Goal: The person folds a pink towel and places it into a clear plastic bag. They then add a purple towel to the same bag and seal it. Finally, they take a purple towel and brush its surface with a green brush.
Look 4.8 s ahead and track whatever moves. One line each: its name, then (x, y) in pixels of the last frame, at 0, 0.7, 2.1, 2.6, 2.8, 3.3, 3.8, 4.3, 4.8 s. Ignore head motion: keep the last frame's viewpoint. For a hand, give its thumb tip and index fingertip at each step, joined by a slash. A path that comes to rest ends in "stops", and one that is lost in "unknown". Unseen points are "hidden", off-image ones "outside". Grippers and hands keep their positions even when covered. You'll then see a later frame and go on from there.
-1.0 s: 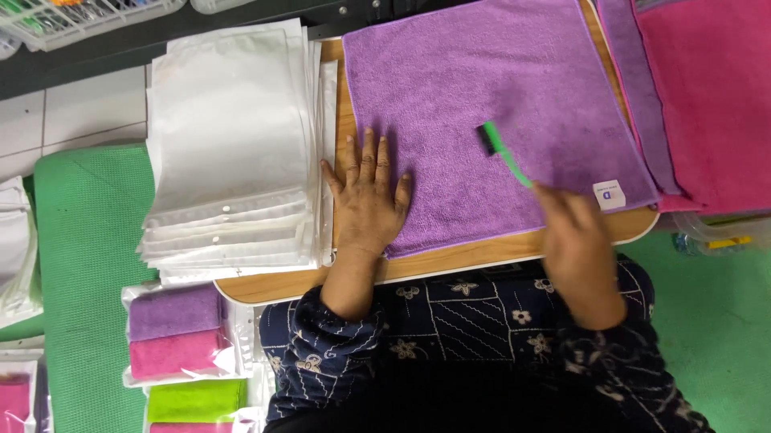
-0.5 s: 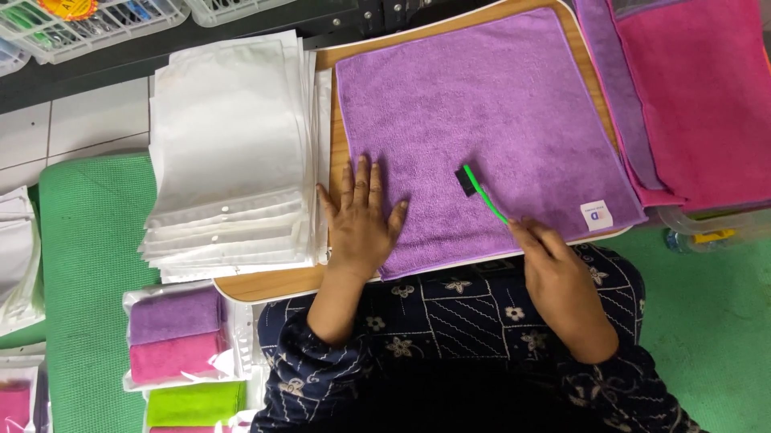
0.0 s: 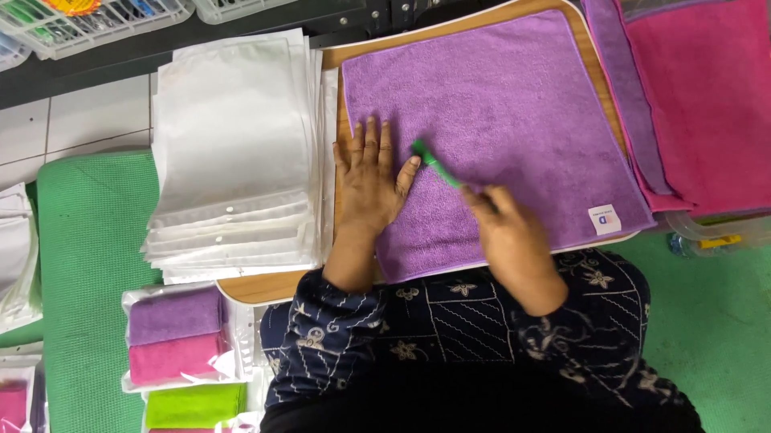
green brush with black bristles: (437, 166) (427, 158) (414, 127) (549, 68) (403, 118) (531, 46) (507, 43) (478, 53) (530, 109)
left hand: (420, 159)/(387, 124) (415, 157)/(381, 121) (405, 137)/(369, 107) (406, 135)/(368, 106) (404, 135)/(367, 107) (403, 137)/(366, 102) (404, 135)/(368, 102) (405, 138)/(368, 101) (415, 181)/(386, 138)
right hand: (489, 215)/(469, 188) (484, 211)/(456, 178) (469, 177)/(444, 150) (569, 120)/(559, 93) (458, 163)/(435, 136) (558, 99)/(540, 70) (536, 93)/(520, 64) (527, 103)/(501, 76) (568, 156)/(555, 129)

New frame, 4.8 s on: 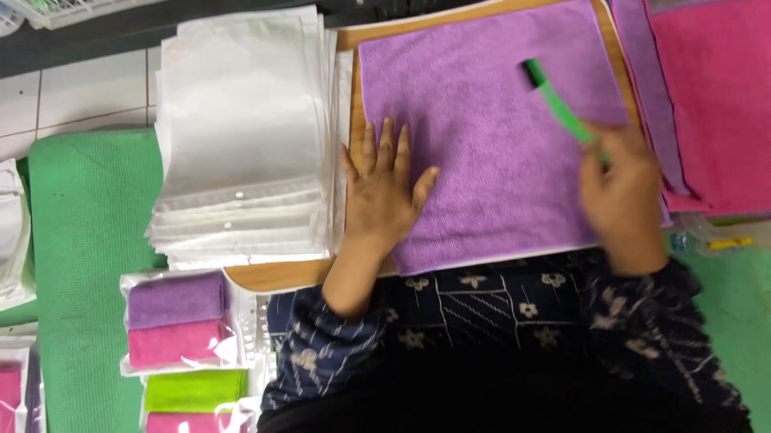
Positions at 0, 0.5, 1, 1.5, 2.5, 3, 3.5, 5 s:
green brush with black bristles: (555, 103) (590, 168) (475, 217) (511, 208) (568, 175) (448, 198) (523, 160) (415, 182)
left hand: (435, 173)/(405, 127) (419, 221)/(398, 176) (419, 219)/(401, 174) (416, 216)/(400, 177) (413, 217)/(398, 175) (412, 217)/(395, 177) (413, 217)/(396, 174) (407, 223)/(389, 179)
right hand: (592, 154)/(579, 126) (615, 230)/(602, 200) (524, 275)/(509, 246) (553, 276)/(535, 251) (600, 242)/(589, 213) (506, 253)/(482, 228) (562, 227)/(545, 197) (488, 229)/(448, 194)

